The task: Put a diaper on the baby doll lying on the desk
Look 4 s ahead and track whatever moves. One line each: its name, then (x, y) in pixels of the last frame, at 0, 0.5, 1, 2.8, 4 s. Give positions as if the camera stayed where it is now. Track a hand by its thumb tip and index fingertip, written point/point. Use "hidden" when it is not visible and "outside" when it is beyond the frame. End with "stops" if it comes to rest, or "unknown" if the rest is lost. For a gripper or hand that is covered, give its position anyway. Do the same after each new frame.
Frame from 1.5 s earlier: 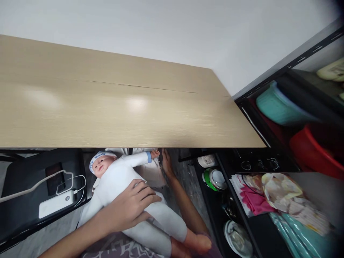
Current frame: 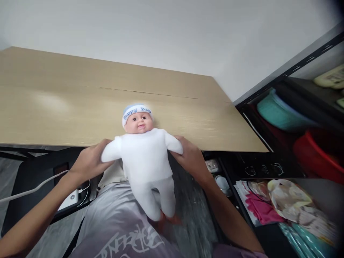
baby doll in white outfit: (146, 163) (141, 133) (140, 104) (139, 93) (139, 93)
white diaper with orange print: (157, 178) (157, 178) (157, 178) (152, 190) (139, 150)
left hand: (113, 158)/(112, 145) (116, 122)/(110, 117) (122, 97)/(113, 91) (154, 178)/(154, 175) (123, 147)/(123, 146)
right hand: (171, 149)/(171, 139) (165, 126)/(167, 120) (157, 100)/(160, 96) (160, 178)/(159, 175) (134, 150)/(133, 135)

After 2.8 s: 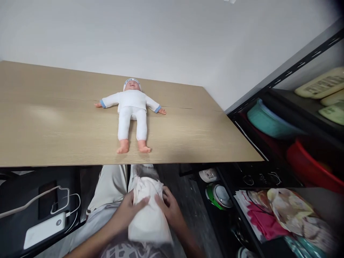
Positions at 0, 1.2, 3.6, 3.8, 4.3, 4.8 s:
baby doll in white outfit: (132, 107) (132, 107) (130, 96) (133, 102) (131, 105) (130, 106)
white diaper with orange print: (148, 211) (133, 167) (131, 128) stops
left hand: (149, 199)/(149, 193) (115, 165)/(115, 163) (142, 116)/(149, 112) (130, 126)/(135, 116) (112, 135)/(124, 133) (123, 138)/(123, 134)
right hand: (156, 198)/(155, 192) (127, 166)/(127, 150) (142, 121)/(142, 104) (145, 124)/(142, 112) (154, 131)/(144, 133) (144, 136)/(139, 131)

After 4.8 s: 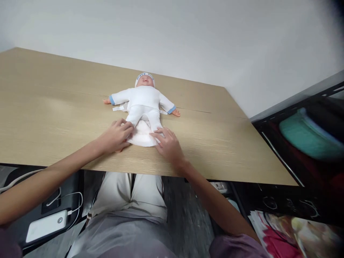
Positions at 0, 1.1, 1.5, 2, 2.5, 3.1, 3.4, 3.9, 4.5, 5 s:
white diaper with orange print: (142, 133) (145, 114) (146, 116) (145, 117) (143, 116) (143, 113) (144, 111) (144, 110) (146, 116) (146, 116)
left hand: (131, 142)/(132, 138) (138, 96)/(135, 102) (149, 92)/(148, 92) (127, 110)/(128, 106) (133, 110)/(123, 114) (134, 105)/(130, 110) (132, 109)/(130, 108) (134, 96)/(128, 97) (152, 102)/(153, 101) (158, 122)/(159, 109)

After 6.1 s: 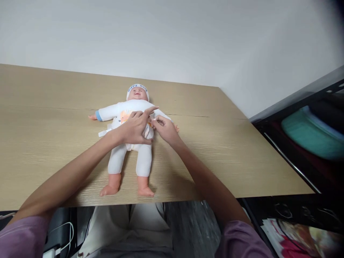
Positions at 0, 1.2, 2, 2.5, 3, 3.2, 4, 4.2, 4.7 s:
white diaper with orange print: (135, 132) (132, 134) (133, 134) (134, 133) (133, 132) (128, 132) (135, 132) stops
left hand: (150, 140)/(159, 109) (113, 132)/(104, 134) (121, 111)/(122, 112) (120, 114)/(120, 115) (122, 117)/(125, 115) (117, 124)/(121, 118) (131, 148)/(125, 149) (130, 147)/(127, 146) (130, 146)/(120, 137)
right hand: (150, 119)/(155, 126) (118, 122)/(116, 115) (123, 116)/(120, 106) (124, 116)/(121, 108) (134, 115)/(125, 103) (137, 131)/(131, 133) (137, 149)/(137, 150) (136, 149)/(137, 148) (140, 145)/(147, 144)

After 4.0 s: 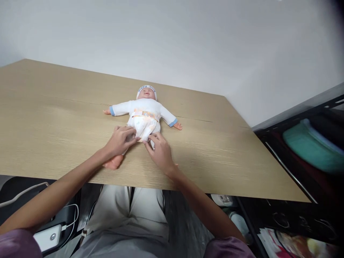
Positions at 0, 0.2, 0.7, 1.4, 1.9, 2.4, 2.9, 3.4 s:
left hand: (140, 139)/(135, 140) (139, 137)/(136, 138) (140, 138)/(131, 129) (138, 130)/(138, 129) (139, 127)/(139, 131) unknown
right hand: (145, 141)/(145, 142) (144, 141)/(145, 140) (149, 137)/(155, 137) (148, 133)/(148, 136) (149, 134)/(149, 137) (146, 139)/(151, 142) (149, 137)/(150, 138) (166, 137)/(171, 125)

